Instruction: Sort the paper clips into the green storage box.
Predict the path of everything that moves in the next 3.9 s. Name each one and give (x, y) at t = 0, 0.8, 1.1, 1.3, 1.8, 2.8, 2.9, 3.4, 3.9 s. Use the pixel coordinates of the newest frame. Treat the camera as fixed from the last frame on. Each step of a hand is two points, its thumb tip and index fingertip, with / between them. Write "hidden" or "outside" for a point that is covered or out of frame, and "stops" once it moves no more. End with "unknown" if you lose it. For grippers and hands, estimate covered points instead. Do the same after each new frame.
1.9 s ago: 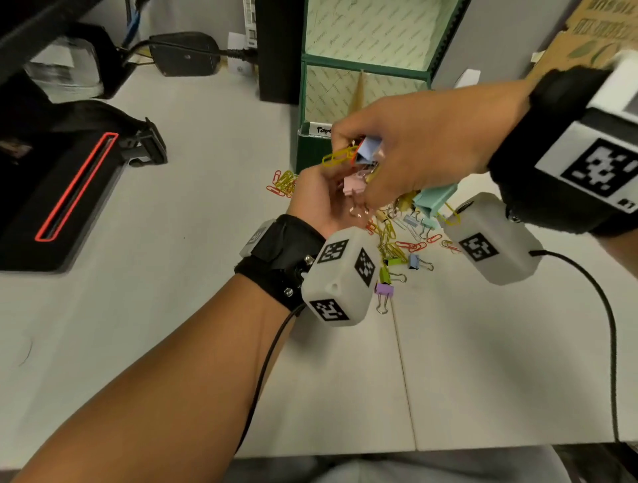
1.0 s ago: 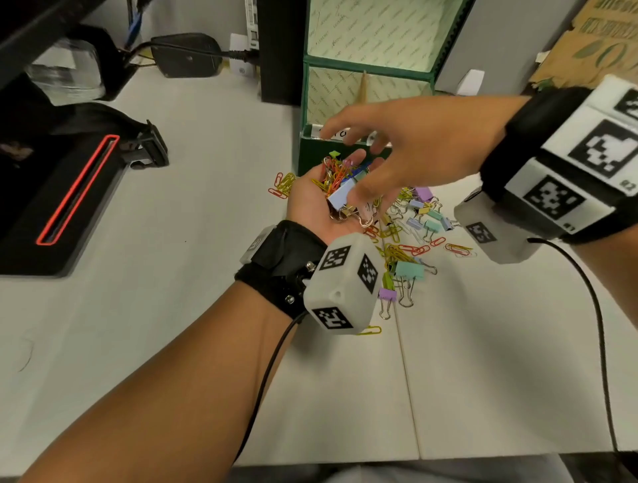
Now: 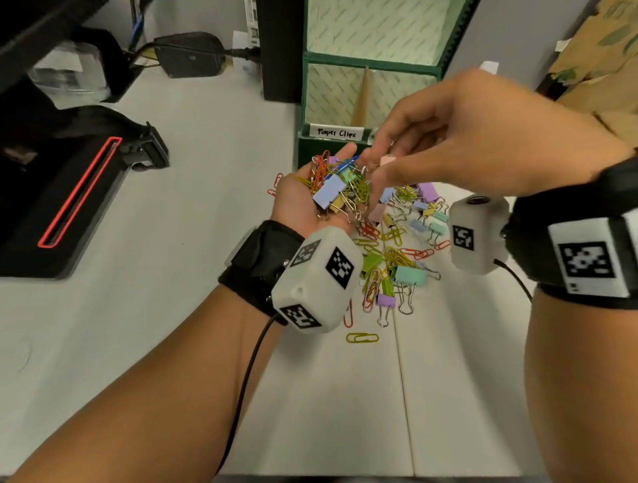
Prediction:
handful of mixed colored clips: (341, 187) (342, 190) (337, 186) (326, 186) (317, 188) (331, 189) (331, 188) (320, 187) (325, 188)
small pink binder clip: (387, 160) (405, 116) hidden hidden hidden hidden hidden hidden hidden
light blue binder clip: (329, 191) (330, 198) (327, 193) (322, 192) (316, 185) hidden hidden hidden hidden
mint binder clip: hidden hidden hidden hidden hidden (330, 183) (330, 182) (328, 181) (342, 189)
left hand: (331, 170)/(357, 160) (329, 161)/(365, 151) (323, 164)/(358, 156) (324, 178)/(351, 163) (322, 186)/(344, 173) (319, 159)/(351, 145) (319, 158)/(352, 146) (319, 162)/(355, 150) (322, 173)/(362, 161)
right hand: (365, 183)/(369, 168) (406, 100)/(416, 100) (372, 110)/(372, 103) (332, 179)/(328, 167) (311, 193)/(310, 177) (396, 105)/(394, 106) (378, 116)/(378, 117) (329, 194)/(318, 173) (330, 169)/(333, 158)

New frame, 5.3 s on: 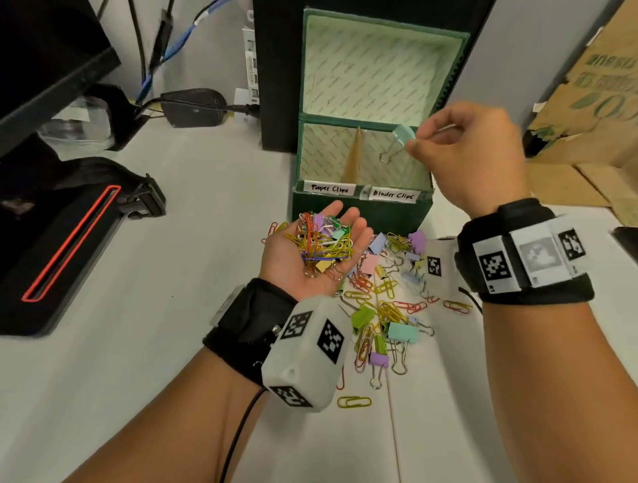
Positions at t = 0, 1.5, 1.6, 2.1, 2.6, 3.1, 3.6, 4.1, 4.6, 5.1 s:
handful of mixed colored clips: (322, 241) (342, 247) (340, 246) (317, 242) (301, 233) (331, 239) (318, 233) (304, 237) (305, 239) (308, 248)
small purple binder clip: (319, 221) (402, 144) (392, 174) hidden hidden hidden hidden hidden hidden hidden
small yellow binder clip: (324, 265) (339, 276) (337, 276) (325, 264) (311, 256) (383, 146) hidden hidden hidden hidden
bunch of blue, yellow and red paper clips: hidden hidden hidden hidden hidden hidden hidden hidden (311, 239) (298, 242)
left hand: (317, 216)/(351, 207) (331, 217)/(365, 212) (329, 217)/(363, 211) (320, 218)/(354, 205) (306, 228)/(341, 214) (320, 217)/(354, 204) (308, 212)/(341, 197) (308, 219)/(331, 213) (309, 213)/(337, 202) (311, 218)/(333, 201)
right hand: (411, 139)/(416, 139) (397, 141)/(409, 139) (393, 161)/(395, 153) (328, 243)/(326, 240) (314, 258)/(307, 253) (392, 142)/(394, 139) (385, 147)/(378, 137) (310, 261)/(298, 235) (314, 239)/(310, 240) (301, 245)/(296, 242)

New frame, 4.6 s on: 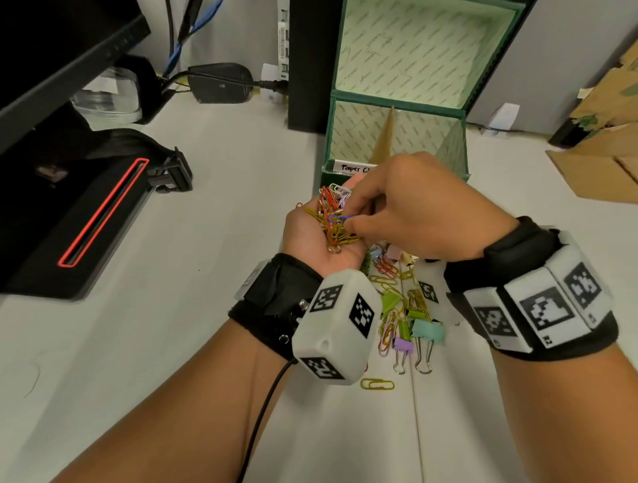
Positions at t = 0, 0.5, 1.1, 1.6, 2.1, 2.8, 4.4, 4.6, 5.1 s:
handful of mixed colored clips: (335, 219) (337, 229) (329, 237) (344, 217) (347, 218) (347, 221) (339, 215) (342, 220) (333, 213)
bunch of blue, yellow and red paper clips: (341, 219) (329, 221) (322, 227) (354, 170) (373, 99) hidden hidden hidden hidden
purple binder clip: hidden hidden hidden hidden hidden hidden (338, 193) (352, 193) (337, 191)
left hand: (338, 194)/(372, 182) (340, 199)/(367, 181) (333, 216)/(349, 208) (341, 193)/(378, 169) (339, 196)/(373, 184) (344, 193)/(373, 173) (336, 216)/(376, 192) (342, 205)/(359, 204) (334, 201)/(363, 183)
right hand: (344, 220)/(340, 220) (331, 225)/(327, 222) (325, 220)/(318, 223) (356, 192)/(362, 182) (369, 107)/(377, 92) (338, 197)/(333, 180) (365, 259)/(340, 226) (354, 245)/(320, 218) (352, 224)/(337, 217)

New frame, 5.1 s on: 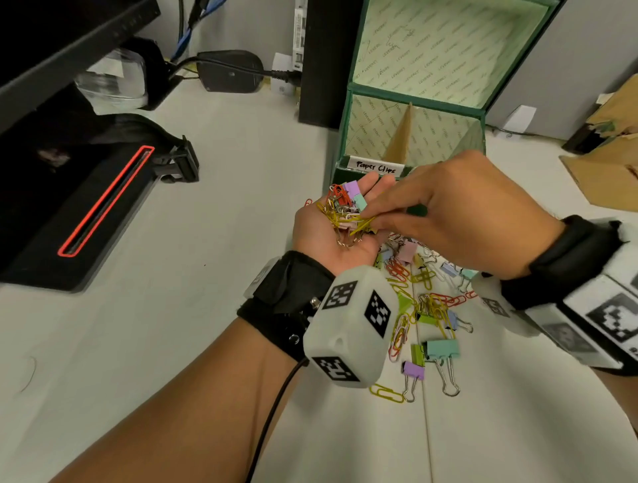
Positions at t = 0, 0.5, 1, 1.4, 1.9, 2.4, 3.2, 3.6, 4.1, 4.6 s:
handful of mixed colored clips: (346, 211) (353, 213) (356, 213) (361, 219) (359, 219) (359, 217) (362, 217) (361, 215) (349, 221) (355, 214)
bunch of yellow and white paper clips: (363, 224) (388, 178) hidden hidden hidden hidden hidden hidden hidden hidden
red and white paper clips: hidden (341, 196) (344, 197) (356, 192) (364, 174) (376, 164) (389, 107) hidden hidden hidden
purple binder clip: (352, 189) (355, 190) (357, 191) (372, 188) (373, 197) (372, 195) (372, 201) (371, 201) (367, 199) (363, 197)
small mint binder clip: (360, 201) (363, 203) (364, 205) (370, 212) (377, 220) (376, 219) (378, 219) (376, 218) (377, 211) (379, 204)
small lime green binder clip: hidden hidden hidden hidden hidden hidden (364, 190) (361, 189) (350, 186) (353, 186)
left hand: (347, 199)/(379, 182) (349, 193)/(392, 176) (348, 198)/(389, 185) (356, 195)/(384, 176) (353, 184)/(388, 181) (351, 184)/(385, 183) (350, 188)/(389, 181) (346, 190)/(384, 184) (341, 185)/(370, 178) (342, 186)/(381, 171)
right hand: (369, 225)/(352, 217) (392, 170)/(385, 164) (362, 125)/(356, 124) (348, 208)/(330, 184) (364, 173)/(360, 169) (385, 163)/(377, 152) (395, 90)/(392, 93) (355, 144)/(354, 145) (353, 244)/(330, 226) (378, 210)/(366, 197)

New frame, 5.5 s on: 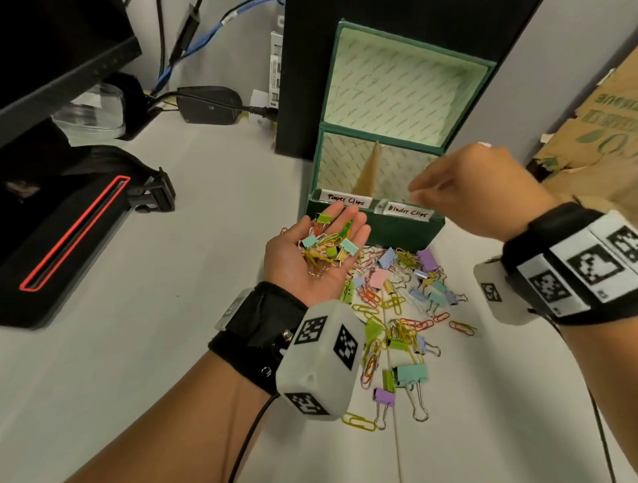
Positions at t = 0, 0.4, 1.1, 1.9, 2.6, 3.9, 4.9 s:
handful of mixed colored clips: (328, 245) (324, 246) (328, 247) (332, 252) (330, 248) (328, 247) (316, 252)
small lime green binder clip: (324, 219) (324, 217) (327, 220) (336, 212) hidden hidden hidden
small yellow binder clip: (341, 256) (343, 256) (345, 255) (349, 258) (347, 255) (424, 156) hidden
left hand: (315, 217)/(354, 209) (315, 219)/(349, 210) (317, 219)/(356, 210) (320, 218)/(347, 208) (316, 216)/(357, 209) (316, 218)/(356, 211) (302, 216)/(338, 202)
right hand: (411, 191)/(406, 192) (353, 266)/(327, 246) (408, 159)/(407, 157) (336, 209)/(317, 206) (388, 193)/(391, 200) (416, 164)/(421, 151) (327, 258)/(313, 244)

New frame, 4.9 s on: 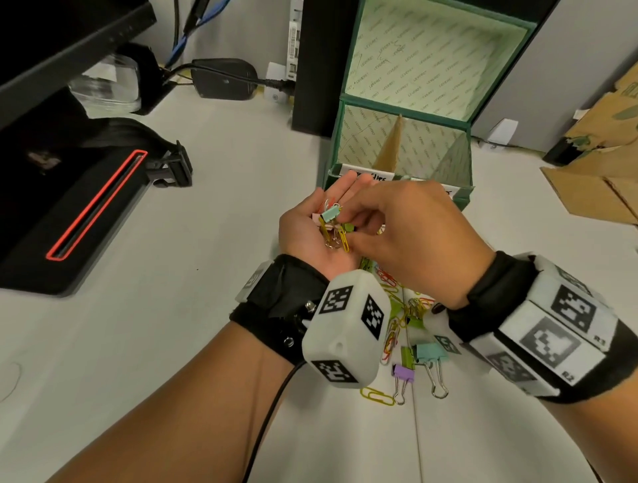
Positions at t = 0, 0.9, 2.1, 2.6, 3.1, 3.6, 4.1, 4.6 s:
small lime green binder clip: (348, 228) (428, 135) hidden hidden hidden hidden hidden hidden
bunch of green and yellow paper clips: hidden (356, 211) (364, 195) (368, 126) hidden hidden hidden hidden
left hand: (322, 192)/(359, 178) (330, 188)/(370, 178) (332, 191)/(369, 176) (335, 188)/(374, 176) (337, 187)/(373, 178) (335, 196)/(370, 189) (334, 193)/(370, 176) (340, 195)/(361, 184)
right hand: (348, 234)/(334, 220) (429, 137)/(430, 134) (368, 202)/(363, 196) (362, 129)/(365, 124) (361, 214)/(335, 208) (354, 222)/(349, 222) (357, 208)/(357, 205) (345, 218)/(316, 199)

